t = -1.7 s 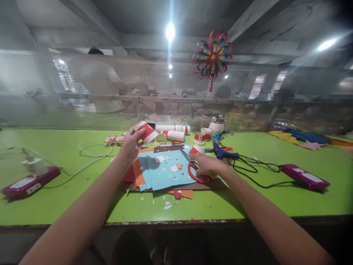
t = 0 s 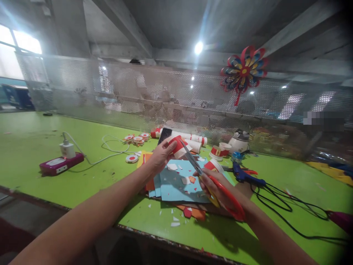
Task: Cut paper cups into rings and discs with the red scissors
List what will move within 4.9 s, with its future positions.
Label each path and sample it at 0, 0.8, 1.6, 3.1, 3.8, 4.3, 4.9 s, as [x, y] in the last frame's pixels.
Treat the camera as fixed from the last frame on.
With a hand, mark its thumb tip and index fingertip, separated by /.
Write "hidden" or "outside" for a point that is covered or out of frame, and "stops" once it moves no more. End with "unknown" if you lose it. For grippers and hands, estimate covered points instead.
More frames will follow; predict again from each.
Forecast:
red-handled scissors: [212, 184] [209, 186] [211, 185] [217, 178] [210, 185] [208, 182] [208, 179]
red and white paper cup: [179, 147] [179, 148] [180, 149] [173, 142] [178, 143] [180, 144] [185, 144]
left hand: [176, 142]/[179, 138] [177, 143]/[179, 141] [179, 145]/[182, 142] [169, 140]/[169, 135] [174, 148]/[172, 138] [176, 149]/[175, 140] [180, 149]/[178, 139]
right hand: [200, 175]/[200, 184] [197, 173]/[199, 186] [199, 173]/[199, 187] [212, 183]/[203, 178] [206, 178]/[199, 175] [211, 176]/[203, 169] [211, 175]/[203, 163]

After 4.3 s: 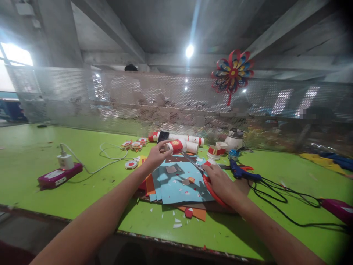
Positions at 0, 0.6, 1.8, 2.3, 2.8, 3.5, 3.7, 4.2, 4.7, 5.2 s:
red and white paper cup: [177, 146] [182, 147] [182, 145] [182, 145] [182, 146] stops
left hand: [174, 152]/[172, 143] [177, 152]/[175, 142] [178, 149]/[174, 142] [178, 150]/[174, 142] [177, 148]/[174, 143] [177, 150]/[173, 146] [176, 149]/[172, 146] [177, 149]/[173, 148] [178, 150]/[176, 149] [179, 151]/[176, 150]
right hand: [209, 176]/[201, 169] [208, 174]/[200, 163] [198, 180]/[190, 172] [192, 180]/[189, 180] [192, 179]/[191, 183] [194, 181]/[190, 178] stops

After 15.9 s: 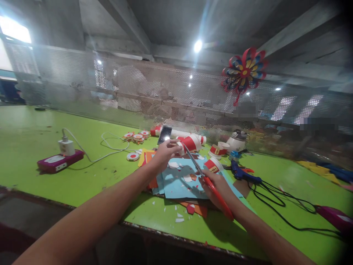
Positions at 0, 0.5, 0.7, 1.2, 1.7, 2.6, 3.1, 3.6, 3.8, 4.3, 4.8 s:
red and white paper cup: [190, 144] [190, 144] [191, 144] [189, 144] [191, 144] [191, 144] [182, 156] [190, 155] [193, 154] [201, 156] [202, 157]
right hand: [201, 180]/[195, 177] [200, 179]/[194, 174] [201, 181]/[194, 174] [204, 183]/[196, 179] [200, 179]/[195, 179] [203, 182]/[196, 178] [201, 178]/[196, 173] [201, 177]/[194, 170] [202, 177]/[197, 168] [200, 178]/[195, 165] [198, 177]/[193, 174]

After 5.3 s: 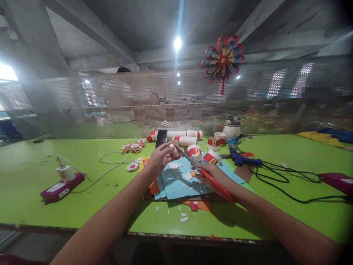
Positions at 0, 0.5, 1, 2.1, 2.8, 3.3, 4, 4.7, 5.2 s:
right hand: [196, 174]/[191, 170] [195, 173]/[191, 172] [198, 176]/[193, 175] [200, 177]/[195, 178] [201, 177]/[192, 174] stops

